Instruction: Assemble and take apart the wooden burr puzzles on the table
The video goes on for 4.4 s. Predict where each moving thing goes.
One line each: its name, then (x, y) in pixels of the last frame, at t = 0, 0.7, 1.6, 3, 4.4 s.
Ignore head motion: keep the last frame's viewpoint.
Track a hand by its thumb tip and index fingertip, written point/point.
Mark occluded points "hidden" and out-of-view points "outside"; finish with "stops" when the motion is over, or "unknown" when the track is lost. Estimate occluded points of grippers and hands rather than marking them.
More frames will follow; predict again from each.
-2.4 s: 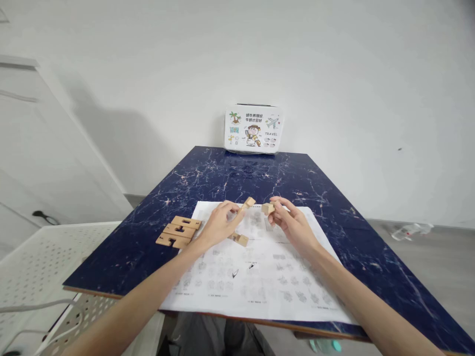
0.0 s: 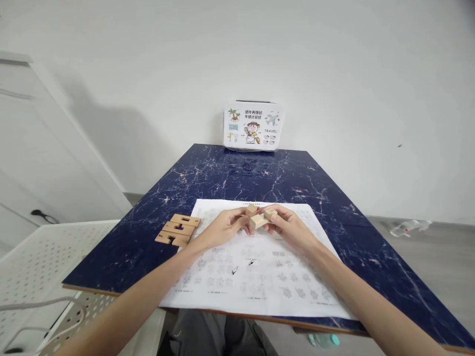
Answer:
small light wooden burr puzzle: (261, 219) (252, 214) (250, 215) (239, 200) (255, 215)
left hand: (254, 217)/(259, 222) (256, 223)/(256, 203) (260, 233)/(258, 208) (246, 207)/(240, 195) (259, 234)/(255, 206)
right hand: (268, 214)/(261, 214) (262, 214)/(260, 219) (260, 215)/(268, 224) (256, 223)/(255, 222) (264, 221)/(259, 224)

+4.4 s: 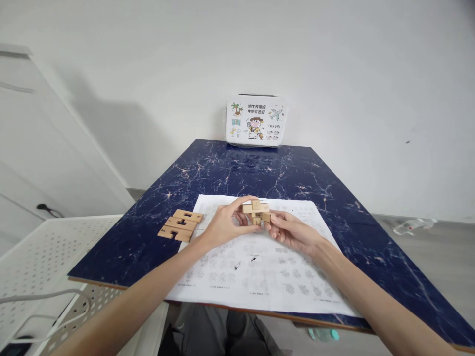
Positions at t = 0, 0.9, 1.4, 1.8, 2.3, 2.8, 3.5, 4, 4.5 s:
small light wooden burr puzzle: (258, 211) (258, 216) (258, 217) (259, 220) (256, 214) (257, 218) (291, 195) (304, 198) (304, 198)
flat slotted wooden slat: (188, 216) (188, 216) (188, 216) (188, 216) (188, 216) (188, 216) (188, 216) (188, 216) (203, 216)
flat slotted wooden slat: (174, 234) (174, 234) (174, 234) (174, 234) (174, 234) (174, 234) (174, 234) (174, 234) (192, 235)
left hand: (262, 230)/(258, 201) (263, 233)/(261, 204) (263, 233)/(259, 206) (264, 238)/(260, 211) (263, 233)/(258, 202) (265, 238)/(261, 204) (260, 225)/(258, 204) (259, 226)/(258, 216) (202, 218)/(204, 207)
right hand: (267, 217)/(262, 220) (261, 223)/(257, 216) (260, 224)/(255, 217) (258, 228)/(254, 223) (264, 213)/(260, 209) (266, 213)/(274, 229) (286, 194)/(289, 203) (283, 194)/(289, 206) (271, 201)/(280, 213)

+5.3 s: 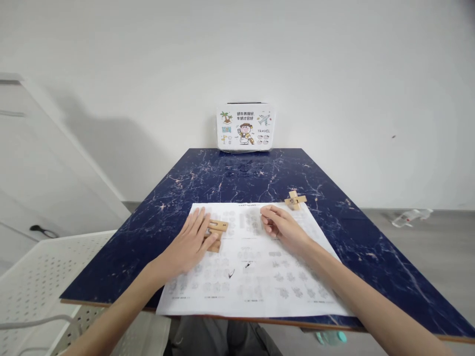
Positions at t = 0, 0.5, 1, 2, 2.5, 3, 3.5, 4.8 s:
flat-slat wooden cross puzzle: (214, 234) (242, 232) (240, 233) (238, 231) (237, 232) (237, 232) (238, 233) (235, 219)
flat slotted wooden slat: (217, 225) (246, 223) (241, 223) (242, 221) (242, 221) (246, 221) (249, 219) (247, 210)
flat slotted wooden slat: (212, 245) (242, 243) (236, 242) (237, 242) (237, 246) (231, 240) (237, 243) (244, 233)
left hand: (214, 238)/(214, 214) (246, 233)/(241, 211) (229, 219)/(229, 222) (233, 221)/(225, 229) (241, 230)/(226, 233) (233, 226)/(216, 232) (240, 247)/(228, 240) (235, 221)/(233, 229)
right hand: (259, 208)/(266, 218) (258, 210)/(264, 219) (252, 224)/(251, 223) (254, 224)/(252, 221) (253, 224)/(253, 220) (256, 221)/(255, 218) (257, 221)/(254, 222) (255, 222)/(247, 207)

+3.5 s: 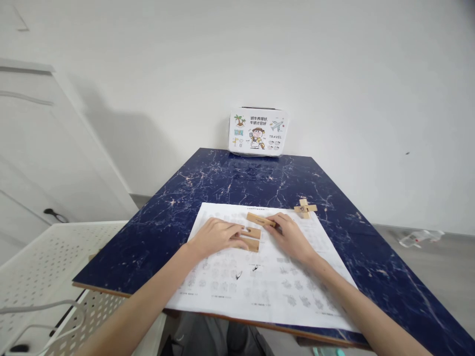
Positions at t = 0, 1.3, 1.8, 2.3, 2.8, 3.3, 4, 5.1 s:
flat-slat wooden cross puzzle: (249, 233) (249, 219) (251, 219) (253, 220) (251, 221) (252, 220) (253, 219) (254, 225)
flat slotted wooden slat: (246, 243) (255, 234) (255, 234) (255, 234) hidden hidden hidden hidden
left hand: (249, 247)/(236, 240) (247, 221)/(244, 229) (249, 222)/(247, 230) (250, 223)/(248, 233) (249, 222)/(245, 231) (251, 222)/(246, 235) (252, 222)/(249, 234) (243, 210)/(248, 221)
right hand: (266, 224)/(263, 225) (266, 224)/(258, 209) (269, 228)/(259, 208) (269, 232)/(257, 211) (263, 235)/(250, 215) (264, 233)/(252, 213) (263, 232)/(251, 214) (265, 226)/(258, 218)

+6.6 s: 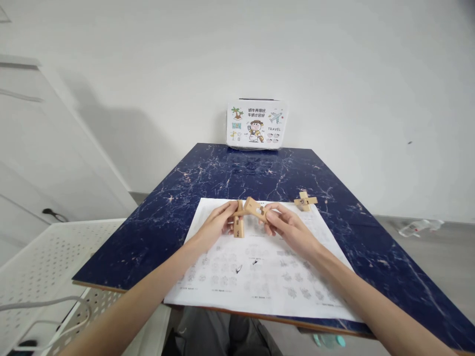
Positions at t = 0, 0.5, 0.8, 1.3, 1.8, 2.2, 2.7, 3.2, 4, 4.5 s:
flat-slat wooden cross puzzle: (238, 219) (241, 225) (245, 230) (246, 237) (242, 235) (262, 202) (287, 198) stops
flat slotted wooden slat: (255, 210) (253, 221) (250, 228) (247, 237) (241, 234) hidden hidden hidden hidden hidden
left hand: (240, 202)/(243, 211) (243, 208)/(241, 221) (248, 214)/(243, 227) (250, 220)/(249, 228) (248, 212)/(249, 226) (227, 195)/(232, 202) (232, 199)/(232, 206) (235, 202)/(231, 208) stops
right hand: (268, 213)/(264, 215) (262, 219)/(259, 222) (257, 225)/(255, 227) (253, 232)/(255, 232) (252, 239)/(249, 244) (268, 209)/(269, 211) (266, 209)/(268, 216) (265, 212)/(267, 221) stops

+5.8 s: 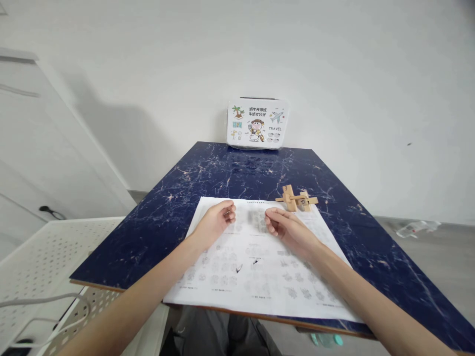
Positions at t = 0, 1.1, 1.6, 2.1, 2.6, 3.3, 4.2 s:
small light wooden burr puzzle: (305, 201) (306, 200) (304, 198) (301, 196) (309, 190) (258, 223) (256, 216)
left hand: (235, 202)/(230, 208) (235, 202)/(230, 209) (235, 203)/(230, 208) (234, 202)/(229, 209) (234, 203)/(229, 209) (255, 223)/(255, 217) (253, 221)/(245, 215)
right hand: (267, 211)/(269, 222) (303, 197)/(315, 188) unknown

